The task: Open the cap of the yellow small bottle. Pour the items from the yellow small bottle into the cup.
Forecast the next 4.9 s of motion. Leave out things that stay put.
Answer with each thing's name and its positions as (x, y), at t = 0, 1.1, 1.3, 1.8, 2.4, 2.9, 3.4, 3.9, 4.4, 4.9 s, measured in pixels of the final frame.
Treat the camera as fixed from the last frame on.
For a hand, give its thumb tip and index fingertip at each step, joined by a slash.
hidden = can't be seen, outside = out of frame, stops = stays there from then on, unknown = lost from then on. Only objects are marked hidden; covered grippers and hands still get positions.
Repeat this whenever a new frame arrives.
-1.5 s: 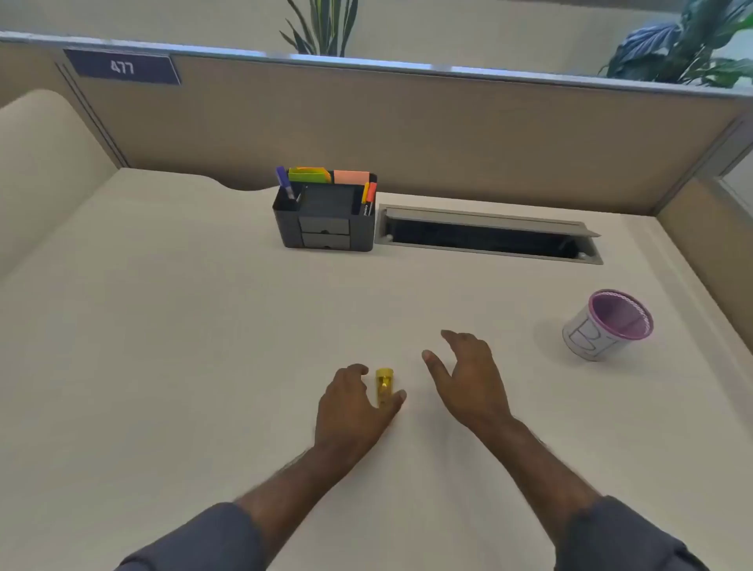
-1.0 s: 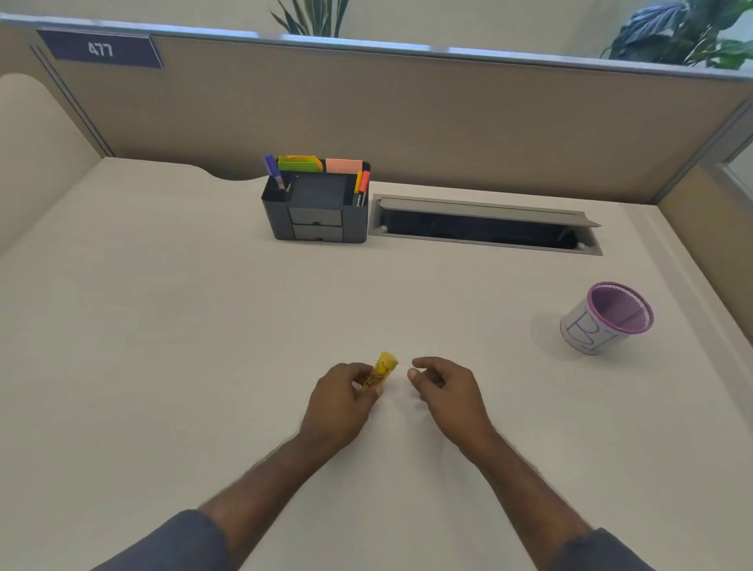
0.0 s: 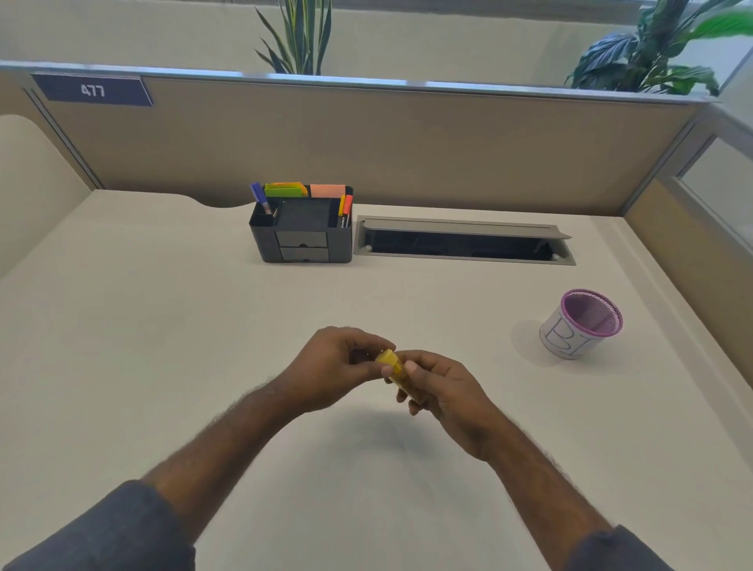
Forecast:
small translucent yellow bottle: (401, 377) (417, 376) (417, 377) (417, 373) (421, 382) (427, 387) (443, 386) (522, 364) (606, 316) (627, 315)
yellow bottle cap: (387, 358) (404, 357) (400, 351) (362, 356) (361, 383) (375, 385) (360, 375) stops
left hand: (391, 368)/(397, 350) (408, 369)/(413, 350) (401, 364)/(403, 342) (365, 365)/(360, 349) (342, 387)/(348, 381) (381, 395)/(376, 360) (376, 386)/(364, 349) (467, 358)/(448, 318) (494, 359)/(476, 321) (492, 359)/(473, 323)
right hand: (403, 362)/(386, 367) (425, 338)/(400, 372) (418, 374)/(405, 373) (412, 385)/(407, 364) (415, 385)/(416, 362) (421, 390)/(424, 368) (440, 388)/(441, 366) (518, 368)/(520, 344) (606, 329)/(614, 312) (626, 321)/(625, 307)

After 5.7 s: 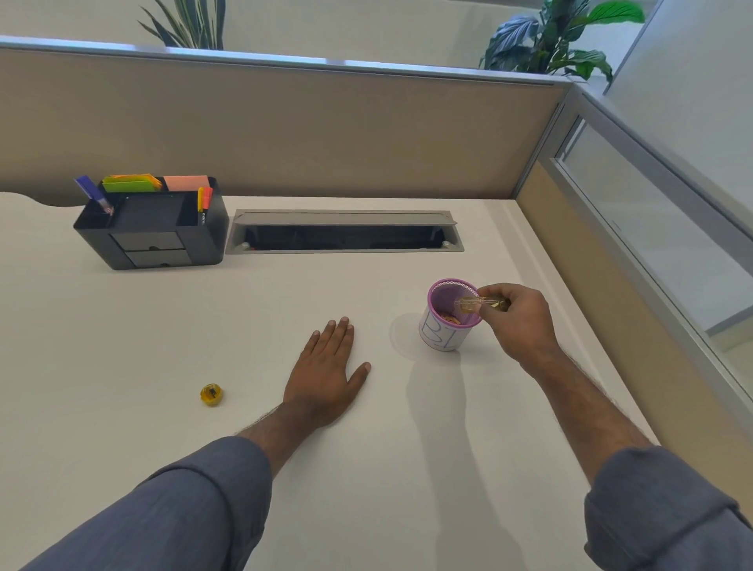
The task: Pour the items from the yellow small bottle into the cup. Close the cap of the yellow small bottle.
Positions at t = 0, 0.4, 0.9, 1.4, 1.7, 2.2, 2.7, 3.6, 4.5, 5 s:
small translucent yellow bottle: (479, 305) (479, 304) (466, 300) (435, 291) (393, 291) (312, 316) (229, 372) (193, 394) (194, 384) (182, 372)
yellow bottle cap: (212, 394) (212, 394) (212, 394) (212, 394) (208, 392) (202, 388) (174, 385) (176, 389) (180, 376) (162, 341)
left hand: (363, 361)/(348, 322) (363, 362)/(348, 322) (358, 361)/(340, 321) (322, 362)/(302, 315) (254, 378)/(228, 340) (209, 393)/(196, 385) (178, 400)/(170, 390) (165, 392)/(188, 387) (172, 387)/(192, 362) (159, 355)/(171, 329)
right hand: (472, 302)/(476, 295) (477, 301)/(479, 292) (475, 304)/(479, 298) (441, 305)/(427, 298) (391, 307)/(383, 292) (314, 333)/(313, 317) (244, 382)/(231, 373) (210, 401)/(205, 378) (209, 375)/(200, 384) (184, 362)/(180, 361)

